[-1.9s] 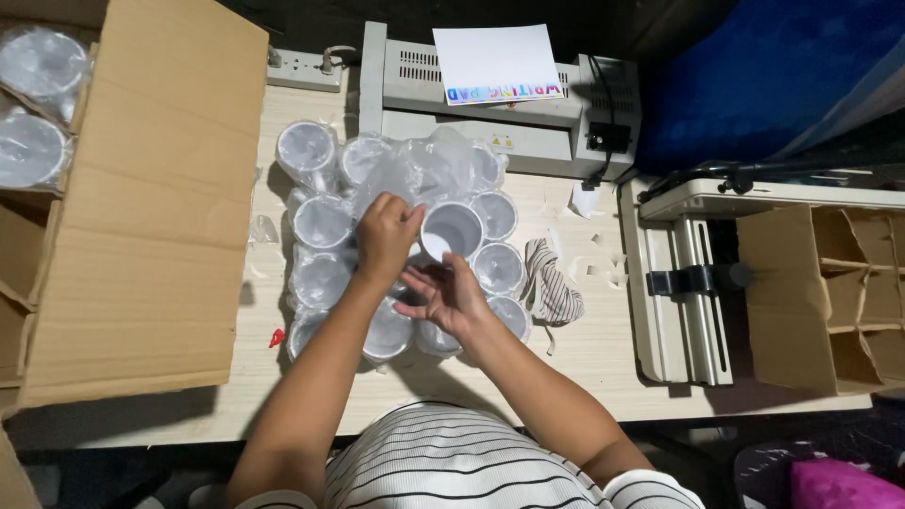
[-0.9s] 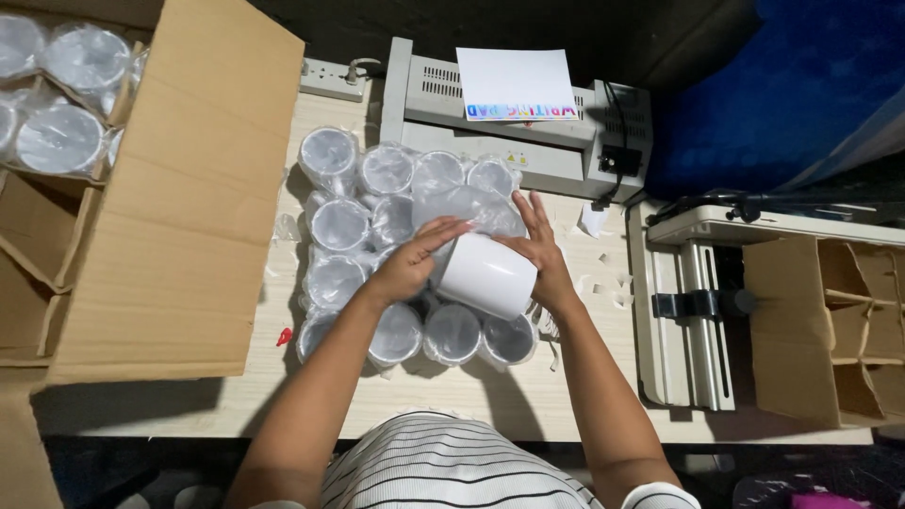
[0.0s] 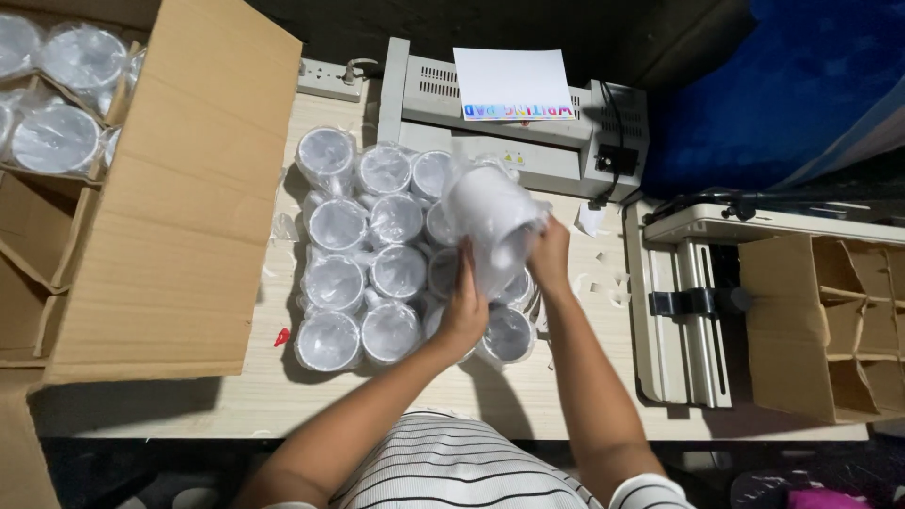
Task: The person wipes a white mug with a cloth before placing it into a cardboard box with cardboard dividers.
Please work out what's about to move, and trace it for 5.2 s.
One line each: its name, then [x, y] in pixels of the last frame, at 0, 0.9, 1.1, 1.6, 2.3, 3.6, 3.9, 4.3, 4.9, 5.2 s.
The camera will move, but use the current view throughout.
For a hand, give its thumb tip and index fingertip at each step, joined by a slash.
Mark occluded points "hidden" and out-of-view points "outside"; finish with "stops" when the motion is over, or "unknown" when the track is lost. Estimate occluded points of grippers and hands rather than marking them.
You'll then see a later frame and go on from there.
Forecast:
white ceramic mug: [492, 212] [484, 247] [486, 243] [487, 238] [485, 240] [476, 249] [477, 246] [476, 240] [475, 233] [459, 160]
clear plastic bag: [492, 226] [488, 256] [490, 251] [496, 219] [488, 234] [476, 249] [477, 246] [477, 240] [476, 231] [462, 158]
left hand: [478, 285]/[465, 236] [455, 248]/[452, 221] [456, 245]/[453, 220] [457, 240]/[457, 216] [493, 250]/[496, 226] [463, 237]/[466, 221] [463, 231]/[460, 234] [480, 286]/[467, 254] [471, 276]/[459, 262] [449, 204]/[434, 175]
right hand: [527, 216]/[522, 211] [486, 232]/[500, 232] [483, 221]/[506, 229] [559, 183]/[548, 177] [480, 283]/[491, 246] [490, 237]/[491, 225] [489, 234]/[490, 231] [487, 232]/[491, 232] [491, 223]/[483, 220] [472, 154]/[470, 145]

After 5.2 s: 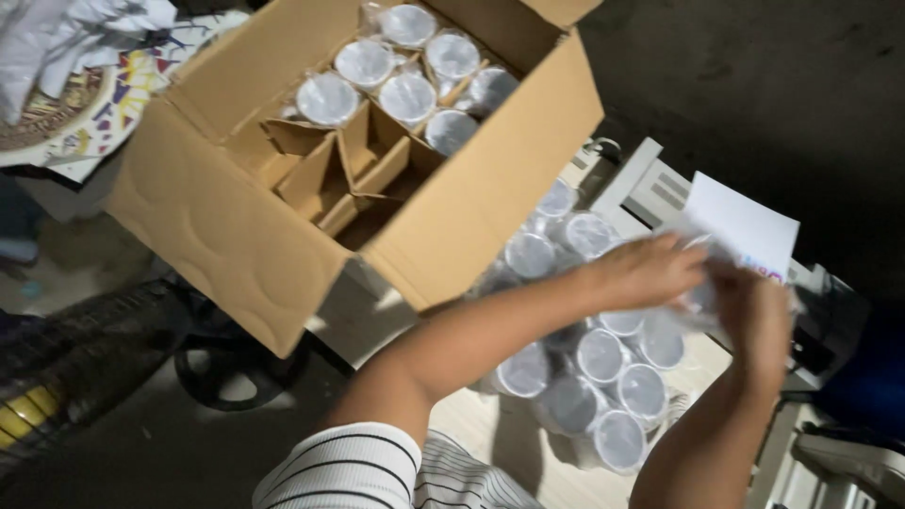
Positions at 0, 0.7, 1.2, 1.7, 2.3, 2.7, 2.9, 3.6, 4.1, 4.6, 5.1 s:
white ceramic mug: [707, 279] [399, 70] [386, 131] [393, 137] [381, 141] [380, 155] [380, 157] [378, 164] [350, 150] hidden hidden
clear plastic bag: [704, 279] [384, 101] [378, 149] [385, 153] [378, 155] [377, 164] [377, 166] [375, 174] [348, 160] hidden hidden
left hand: [686, 308]/[689, 278] [377, 27]/[385, 26] [361, 73]/[374, 83] [374, 86]/[384, 102] [349, 98]/[358, 101] [358, 110]/[363, 108] [361, 114]/[363, 114] [362, 120]/[368, 122] [364, 141]/[369, 139] [422, 161]/[431, 149] [577, 443]/[584, 426]
right hand: [712, 280]/[713, 272] [396, 53]/[404, 71] [390, 103]/[403, 92] [396, 108]/[408, 102] [387, 116]/[394, 117] [392, 118]/[392, 117] [390, 122]/[389, 121] [386, 147]/[387, 143] [355, 96]/[367, 86] [575, 312]/[584, 298] [622, 428]/[642, 423]

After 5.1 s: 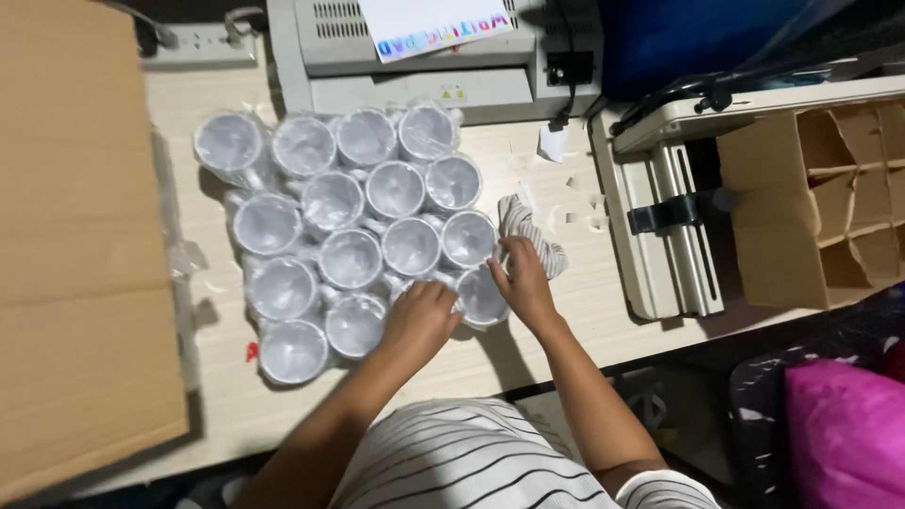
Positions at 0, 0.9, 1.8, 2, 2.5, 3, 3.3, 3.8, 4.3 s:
white ceramic mug: [481, 297] [488, 311] [373, 220] [373, 218] [372, 212] [366, 213] [376, 206] stops
clear plastic bag: [481, 301] [489, 315] [375, 229] [375, 227] [374, 224] [357, 216] [359, 209] [357, 208] [381, 222]
left hand: [463, 317]/[458, 298] [468, 303]/[474, 297] [342, 213]/[354, 196] [341, 211]/[352, 193] [324, 195]/[332, 181] [307, 215]/[302, 211] [300, 221]/[300, 220] [303, 225]/[299, 220] [312, 227]/[304, 211]
right hand: [490, 262]/[501, 241] [492, 293]/[496, 297] [373, 191]/[385, 187] [372, 191]/[384, 187] [391, 181]/[392, 188] [404, 191]/[406, 198] [412, 198]/[416, 198] [410, 236]/[413, 231] [441, 225]/[439, 212]

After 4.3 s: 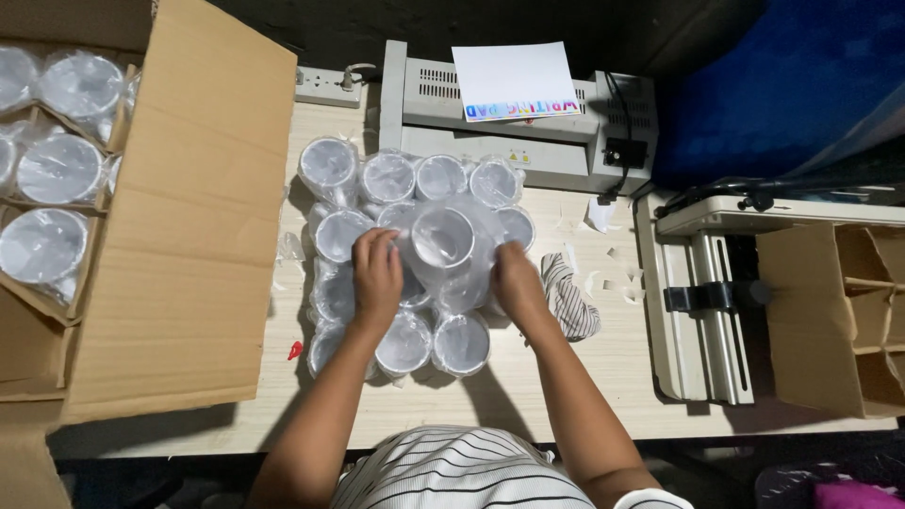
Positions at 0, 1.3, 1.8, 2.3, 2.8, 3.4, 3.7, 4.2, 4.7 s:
white ceramic mug: [443, 239] [446, 242] [444, 243] [472, 232] [502, 228] [458, 252] [455, 250] [468, 264] [466, 267]
clear plastic bag: [450, 254] [422, 267] [414, 273] [431, 263] [418, 220] [417, 199] stops
left hand: [393, 248]/[391, 233] [389, 247]/[372, 225] [420, 293]/[403, 261] [420, 273]/[409, 248] [390, 222]/[391, 206] [384, 231]/[382, 225] [419, 255]/[410, 246] [387, 257]/[434, 266] [425, 253]/[462, 254]
right hand: [498, 267]/[498, 256] [461, 285]/[475, 232] [431, 281]/[477, 211] [455, 262]/[493, 208] [495, 262]/[521, 189] [450, 294]/[472, 219] [449, 291]/[468, 216] [461, 308]/[481, 228] [488, 320]/[509, 230]

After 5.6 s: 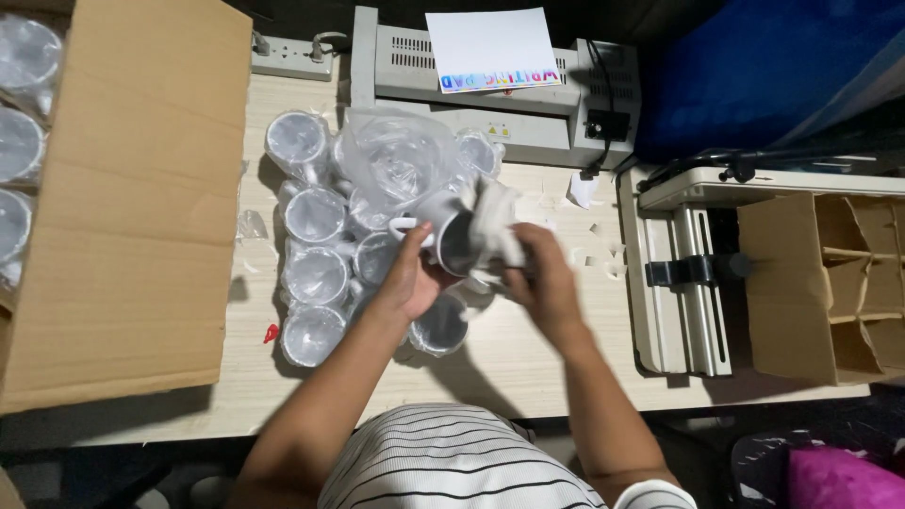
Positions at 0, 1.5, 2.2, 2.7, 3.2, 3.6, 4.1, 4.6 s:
white ceramic mug: [452, 238] [424, 200] [458, 220] [466, 206] [436, 216] [438, 225] [460, 199] [457, 207]
striped cloth: [493, 230] [522, 231] [471, 289] [464, 286] [456, 282] [457, 278] [457, 273] [471, 278]
left hand: [423, 225]/[451, 229] [381, 200]/[422, 192] [456, 267]/[409, 192] [409, 210]/[386, 179] [395, 220]/[406, 187] [407, 202]/[394, 173] [348, 185]/[406, 174] [405, 211]/[408, 181]
right hand: [509, 267]/[515, 233] [534, 230]/[529, 214] [463, 275]/[450, 247] [442, 247]/[448, 220] [509, 214]/[437, 204] [426, 295]/[420, 232] [476, 235]/[455, 208] [502, 210]/[463, 201]

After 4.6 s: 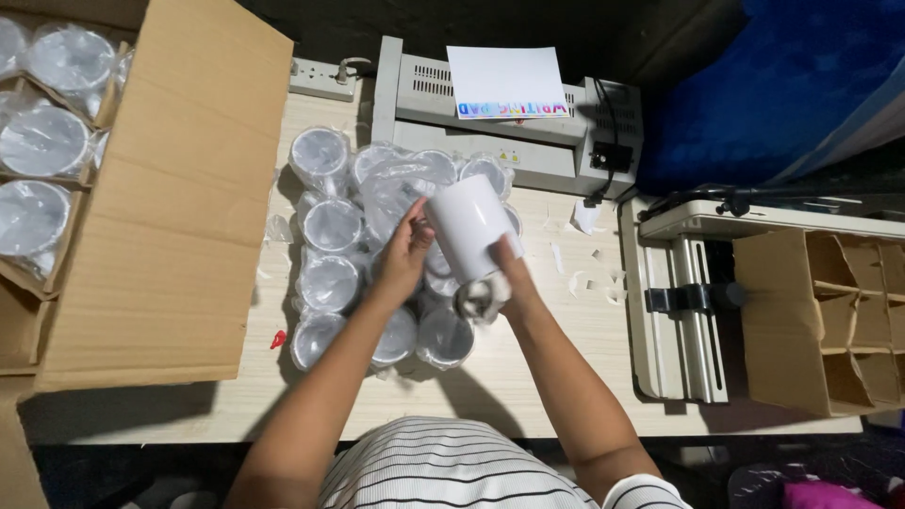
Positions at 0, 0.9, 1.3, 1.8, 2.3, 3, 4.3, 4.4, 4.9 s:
white ceramic mug: [472, 229] [452, 246] [461, 226] [464, 221] [425, 205] [432, 215] [464, 235] stops
striped cloth: [482, 297] [474, 293] [471, 292] [464, 299] [498, 259] [539, 258] [496, 295] [483, 294] [473, 293]
left hand: [424, 230]/[427, 202] [426, 224]/[408, 195] [390, 207]/[417, 192] [441, 234]/[430, 197] [385, 213]/[416, 211] [383, 211]/[426, 213] [434, 257]/[430, 197] [431, 243]/[422, 188] [434, 240]/[442, 209]
right hand: [515, 233]/[476, 224] [436, 326]/[431, 252] [502, 229]/[458, 223] [443, 275]/[443, 232] [500, 246]/[485, 209] [551, 256]/[538, 246] [542, 234]/[464, 222] [511, 239]/[471, 225] [503, 256]/[458, 230]

